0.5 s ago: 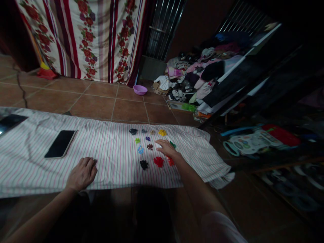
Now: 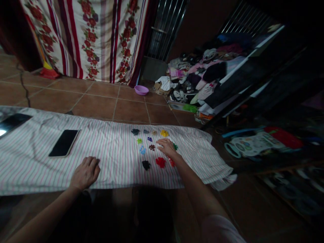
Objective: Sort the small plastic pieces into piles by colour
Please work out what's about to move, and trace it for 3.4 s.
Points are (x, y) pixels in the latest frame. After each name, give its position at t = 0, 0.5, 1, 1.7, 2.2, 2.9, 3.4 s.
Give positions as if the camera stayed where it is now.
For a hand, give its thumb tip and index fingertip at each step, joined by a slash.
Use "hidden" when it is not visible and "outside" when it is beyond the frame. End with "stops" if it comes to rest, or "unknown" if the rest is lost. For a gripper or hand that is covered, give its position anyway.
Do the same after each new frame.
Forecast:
small tan plastic piece: hidden (152, 141) (157, 140) (154, 134) hidden hidden hidden
left hand: (97, 165)/(100, 163) (97, 165)/(100, 164) (97, 164)/(101, 163) (98, 164)/(101, 163) (97, 164)/(102, 163) (96, 164)/(100, 165) (91, 172)/(95, 172)
right hand: (159, 147)/(156, 143) (154, 143)/(150, 144) (160, 142)/(155, 142) (157, 138)/(151, 138) (157, 138)/(151, 137) (136, 166)/(130, 163) (131, 178)/(125, 173)

